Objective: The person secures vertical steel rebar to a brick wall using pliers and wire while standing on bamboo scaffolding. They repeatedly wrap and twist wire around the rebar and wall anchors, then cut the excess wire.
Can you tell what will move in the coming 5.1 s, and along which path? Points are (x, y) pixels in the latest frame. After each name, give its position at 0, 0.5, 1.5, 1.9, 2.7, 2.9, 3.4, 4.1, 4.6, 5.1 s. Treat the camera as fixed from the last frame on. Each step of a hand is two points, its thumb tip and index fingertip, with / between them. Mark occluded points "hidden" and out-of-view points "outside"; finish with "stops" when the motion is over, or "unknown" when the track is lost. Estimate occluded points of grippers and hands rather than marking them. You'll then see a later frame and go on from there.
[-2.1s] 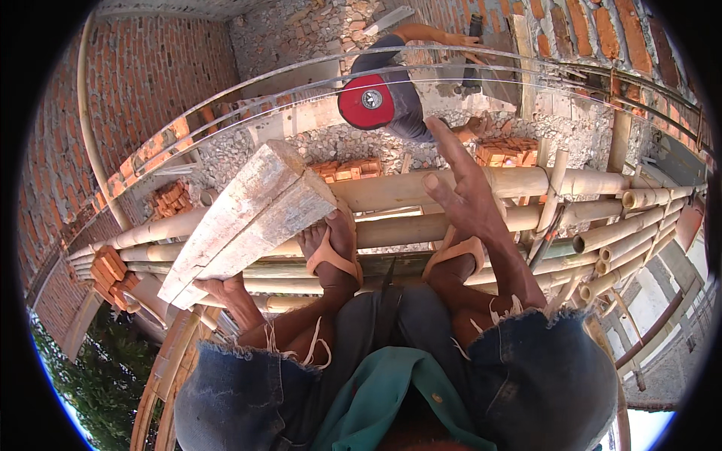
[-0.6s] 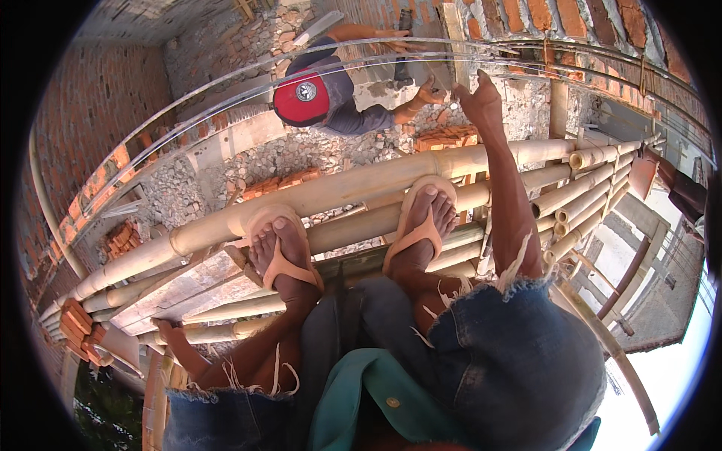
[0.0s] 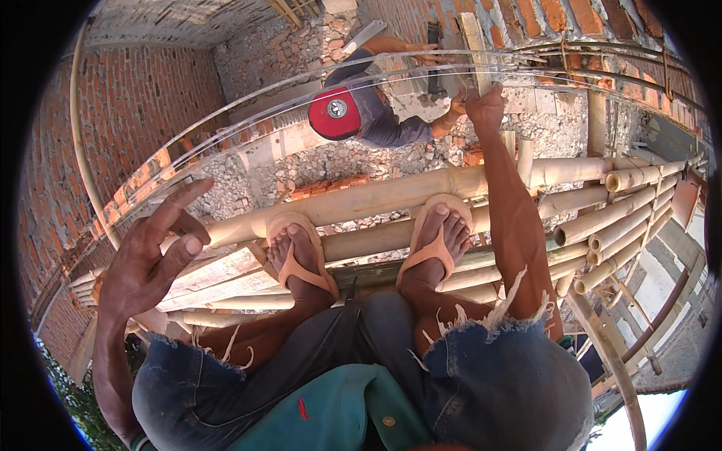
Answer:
long narrow wooden plank: (475, 52) (475, 56) (479, 48) (479, 54) (480, 52) (480, 51) (481, 58) (485, 70) (484, 59) (481, 59)
left hand: (194, 249)/(197, 192) (468, 92)/(450, 80) (494, 86)/(468, 70) (465, 91)/(459, 90) (491, 82)/(465, 65) (491, 79)/(465, 64) (446, 132)/(434, 117) (448, 105)/(445, 90) (460, 88)/(473, 60) (456, 90)/(469, 58)
right hand: (468, 89)/(489, 87) (462, 88)/(482, 90) (472, 95)/(482, 101) (470, 91)/(480, 98) (472, 92)/(483, 99) (469, 90)/(482, 97) (468, 90)/(485, 96) (464, 91)/(482, 96) stops

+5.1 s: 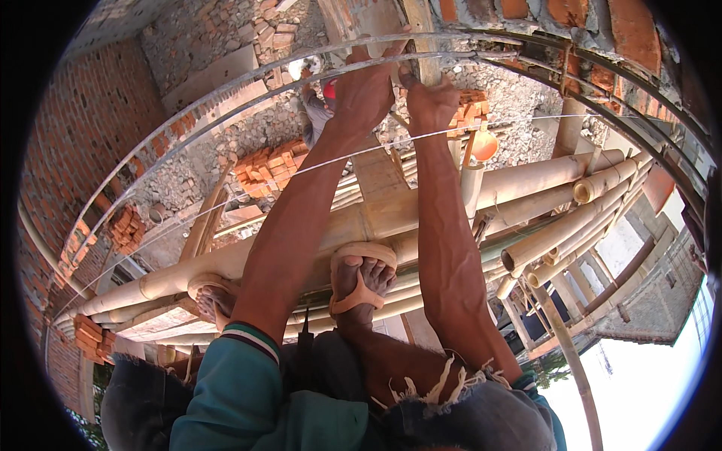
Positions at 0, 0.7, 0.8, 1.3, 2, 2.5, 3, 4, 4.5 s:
long narrow wooden plank: (422, 36) (425, 34) (424, 33) (435, 20) (432, 11) (429, 17) (430, 16) (426, 14) (424, 15)
left hand: (386, 75)/(405, 33) (361, 116)/(351, 100) (361, 114)/(352, 98) (380, 107)/(370, 90) (395, 167)/(382, 139) (380, 159)/(368, 139) (377, 155)/(367, 140) stops
right hand: (401, 68)/(418, 73) (407, 77)/(425, 77) (409, 77)/(426, 76) (412, 66)/(430, 72) (421, 56)/(435, 68) (410, 63)/(428, 64) (409, 63)/(429, 67) (407, 67)/(424, 70) (407, 68)/(427, 62)

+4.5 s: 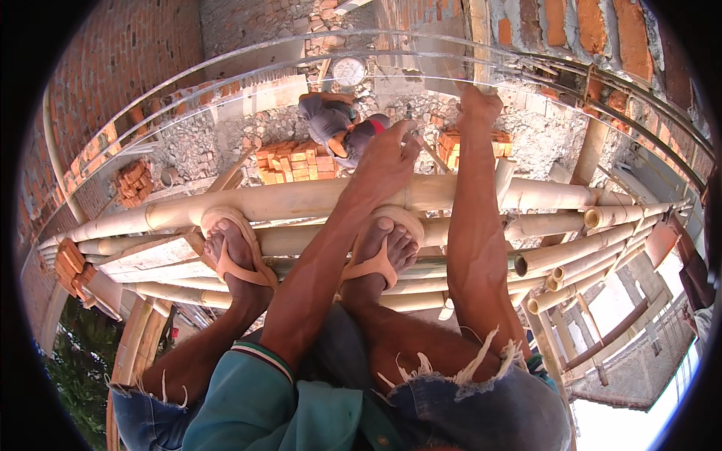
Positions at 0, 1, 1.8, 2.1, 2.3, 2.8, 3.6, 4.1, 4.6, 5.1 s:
left hand: (419, 141)/(413, 127) (423, 138)/(415, 126) (421, 139)/(413, 123) (423, 140)/(413, 125) (423, 140)/(413, 125) (423, 139)/(413, 127) (423, 140)/(415, 126) (423, 140)/(414, 127) (472, 80)/(464, 80) (470, 80)/(462, 78)

